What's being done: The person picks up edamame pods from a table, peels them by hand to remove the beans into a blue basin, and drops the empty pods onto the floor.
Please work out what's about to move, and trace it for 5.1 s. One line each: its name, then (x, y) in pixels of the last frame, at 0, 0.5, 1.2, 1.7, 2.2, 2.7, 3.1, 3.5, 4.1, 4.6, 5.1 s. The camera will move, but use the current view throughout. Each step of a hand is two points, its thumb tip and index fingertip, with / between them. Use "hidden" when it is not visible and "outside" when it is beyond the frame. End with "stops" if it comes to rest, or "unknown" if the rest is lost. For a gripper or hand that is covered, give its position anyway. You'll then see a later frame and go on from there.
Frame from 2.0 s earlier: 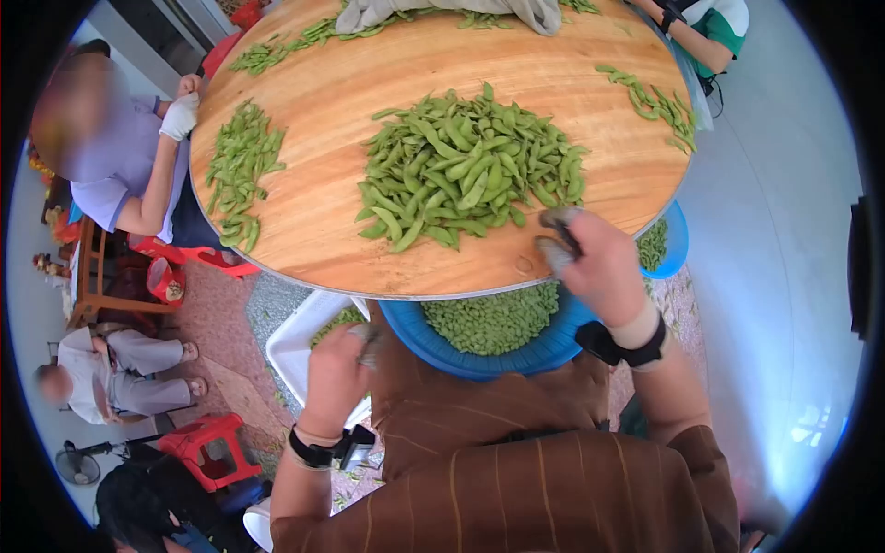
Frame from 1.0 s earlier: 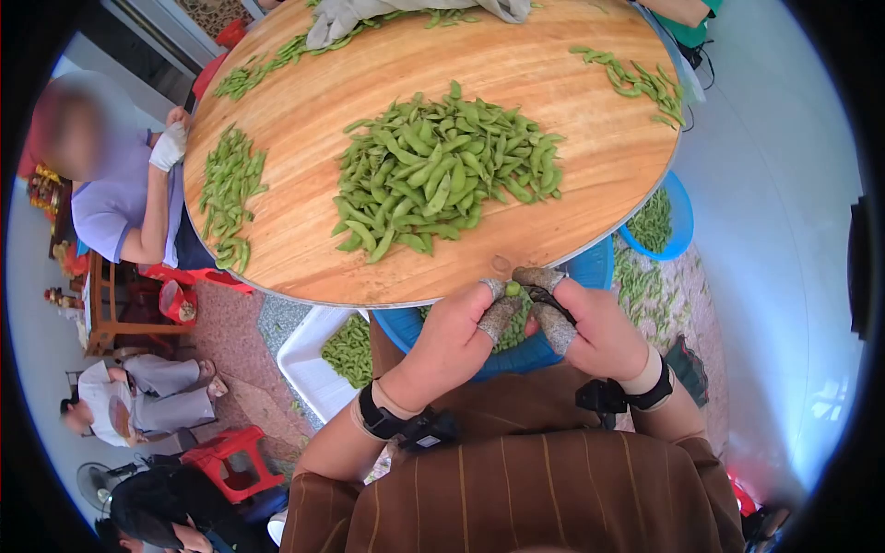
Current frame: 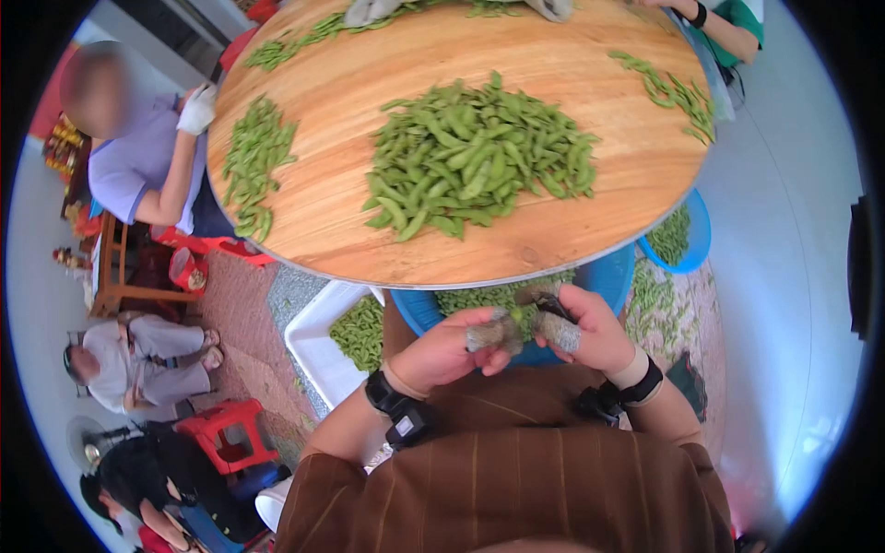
small black peeling tool: (553, 307) (543, 305) (675, 300) (554, 317) (557, 304) (552, 299) (548, 307) (539, 304) (540, 308) (574, 276) (561, 177)
left hand: (497, 318)/(521, 329) (510, 326)/(521, 317) (497, 324)/(508, 330) (521, 348)/(518, 341) (519, 342)/(532, 347) (509, 342)/(520, 346) (493, 347)/(496, 336) (498, 347)/(495, 338) (443, 262)/(439, 243) (450, 224)/(458, 190) (334, 349)/(331, 325)
right hand: (541, 324)/(520, 306) (519, 320)/(523, 297) (658, 310)/(657, 305) (541, 323)/(550, 315) (532, 319)/(534, 321) (527, 329)/(519, 319) (528, 329)/(542, 315) (518, 327)/(533, 313) (532, 321)/(549, 315) (549, 288)/(564, 284) (532, 184)/(553, 184)

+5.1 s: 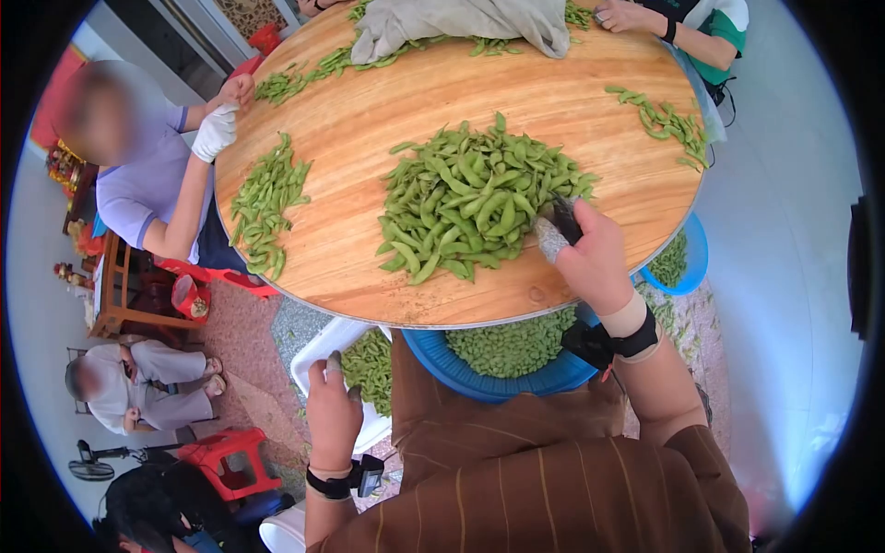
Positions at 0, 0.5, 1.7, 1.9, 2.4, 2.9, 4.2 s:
small black peeling tool: (566, 221) (554, 332) (562, 342) (563, 343) (535, 220) (579, 246) (593, 325)
green edamame pod: hidden (521, 297) (519, 335) (508, 343) hidden hidden hidden
left hand: (349, 385)/(346, 362) (522, 322)/(536, 299) (516, 340)/(521, 348) (502, 357)/(506, 359) (398, 392)/(394, 372) (502, 334)/(515, 309) (543, 352)/(562, 342)
right hand: (539, 229)/(558, 227) (532, 343)/(545, 317) (565, 366)/(542, 335) (551, 357)/(546, 328) (522, 229)/(534, 205) (563, 256)/(573, 241) (573, 348)/(567, 324)

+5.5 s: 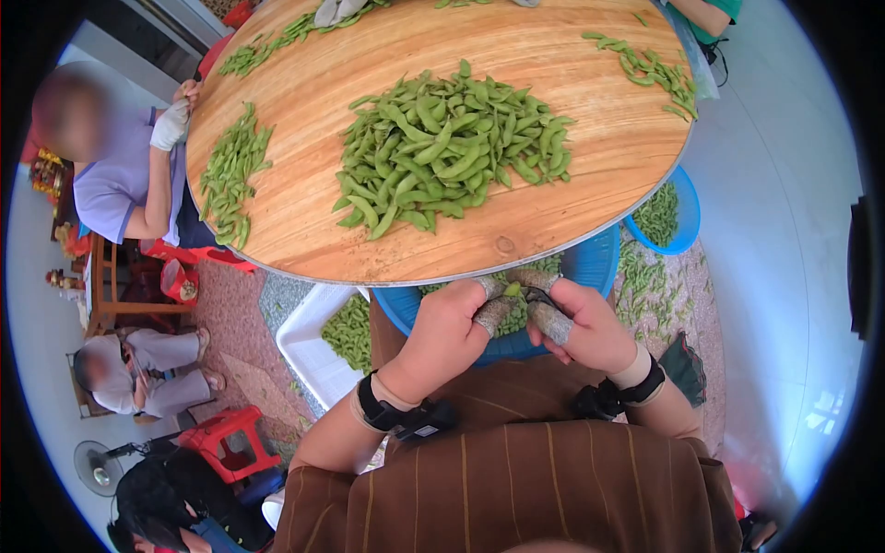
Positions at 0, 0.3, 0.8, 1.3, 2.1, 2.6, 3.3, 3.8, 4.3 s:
small black peeling tool: (542, 299) (543, 298) (540, 305) (523, 303) (529, 154) (513, 245) (526, 285) (527, 297) (528, 297)
green edamame pod: (513, 292) (512, 293) (514, 306) (475, 316) hidden hidden hidden hidden hidden
green edamame pod: hidden hidden hidden hidden hidden (481, 226) (502, 286) (504, 296) (502, 309)
left hand: (495, 311)/(504, 292) (483, 318)/(491, 302) (494, 322)/(496, 325) (463, 313)/(471, 321) (427, 267)/(419, 243) (470, 255)/(483, 246) (493, 309)/(500, 304) (490, 317)/(495, 321) (481, 326)/(492, 325)
right hand: (538, 317)/(516, 293) (540, 316)/(514, 277) (536, 321)/(508, 291) (511, 318)/(508, 295) (486, 173)/(505, 149) (517, 271)/(489, 232) (527, 298)/(495, 281) (526, 316)/(505, 304) (532, 315)/(535, 298)

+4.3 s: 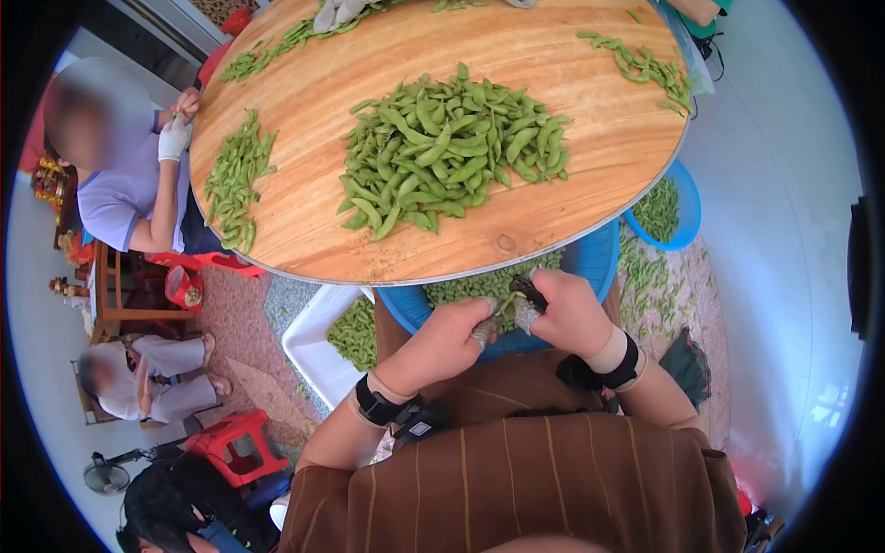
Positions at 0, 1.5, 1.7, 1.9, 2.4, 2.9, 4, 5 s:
small black peeling tool: (530, 293) (519, 308) (515, 308) (507, 310) (567, 162) (560, 154) (563, 262) (543, 301)
green edamame pod: (505, 306) (494, 328) (493, 327) hidden hidden hidden hidden hidden
green edamame pod: hidden hidden hidden hidden hidden hidden (531, 246) (514, 290)
left hand: (485, 323)/(495, 321) (490, 346)/(496, 354) (487, 343)/(495, 351) (471, 346)/(488, 347) (352, 364)/(337, 364) (471, 307)/(475, 287) (515, 280)/(525, 257) (514, 305)/(505, 297)
right hand: (534, 311)/(537, 294) (500, 343)/(501, 313) (498, 338)/(501, 315) (498, 333)/(502, 307) (542, 165)/(555, 160) (538, 168)/(551, 154) (558, 278)/(535, 237) (538, 313)/(514, 294)

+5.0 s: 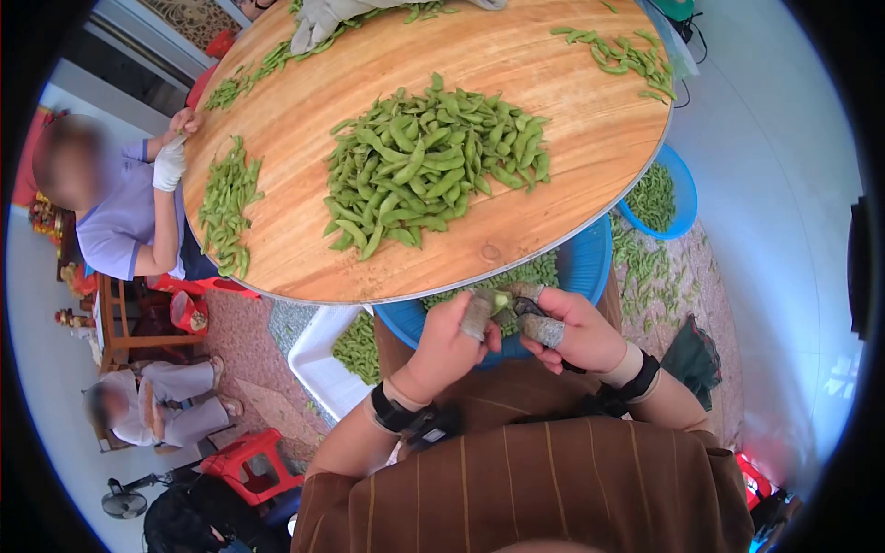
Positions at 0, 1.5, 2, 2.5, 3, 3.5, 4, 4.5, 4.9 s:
small black peeling tool: (530, 308) (503, 321) (417, 174) (474, 254) (487, 275) (495, 293) (505, 296) (526, 293) (506, 314)
green edamame pod: (501, 300) (482, 341) hidden hidden hidden hidden hidden hidden hidden
green edamame pod: hidden hidden hidden (416, 240) (454, 264) (470, 294) (482, 295) (493, 315) (491, 318)
left hand: (502, 315)/(494, 307) (471, 357)/(476, 365) (354, 369)/(340, 363) (427, 274)/(437, 240) (451, 298)/(463, 274) (464, 322)/(476, 323) (480, 311)/(476, 298) (474, 335)/(492, 336) (479, 337)/(494, 337)
right hand: (525, 322)/(501, 304) (497, 340)/(493, 320) (415, 178)/(409, 159) (448, 244)/(442, 239) (492, 303)/(460, 252) (496, 308)/(462, 298) (501, 313)/(480, 302) (510, 310)/(511, 288) (516, 328)/(512, 309)

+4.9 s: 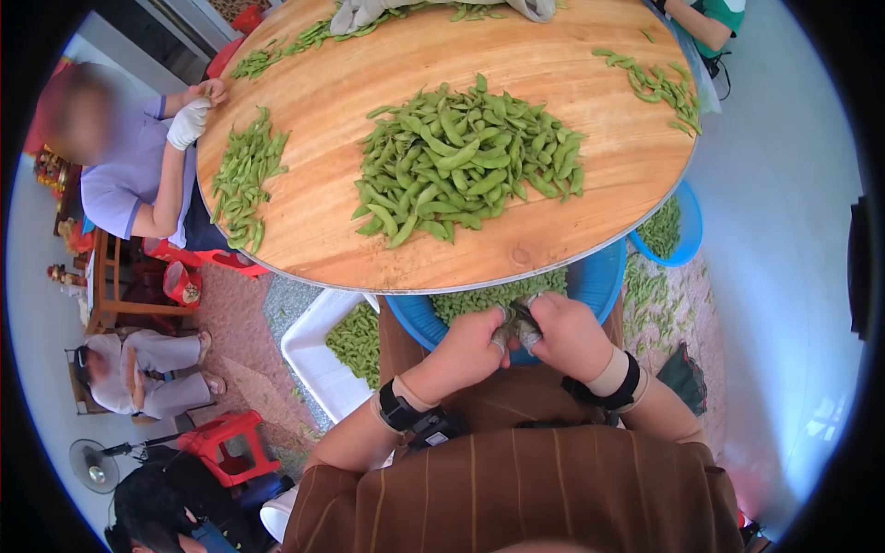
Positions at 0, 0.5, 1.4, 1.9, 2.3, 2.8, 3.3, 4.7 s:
small black peeling tool: (526, 318) (528, 190) (534, 272) (534, 292) (535, 313) (542, 316) (541, 304) (511, 298)
green edamame pod: hidden hidden (487, 255) (507, 284) (508, 306) (513, 307) (513, 320) hidden
left hand: (497, 338)/(511, 339) (355, 350)/(352, 334) (486, 289)/(499, 277) (482, 302)/(498, 283) (502, 335)/(506, 330) (491, 309)/(496, 309) (481, 337)/(509, 314) (458, 332)/(453, 310)
right hand: (534, 334)/(533, 314) (501, 199)/(522, 186) (525, 291)/(518, 246) (528, 309)/(514, 278) (525, 332)/(510, 316) (538, 327)/(525, 323) (538, 325)/(547, 303) (493, 314)/(494, 314)

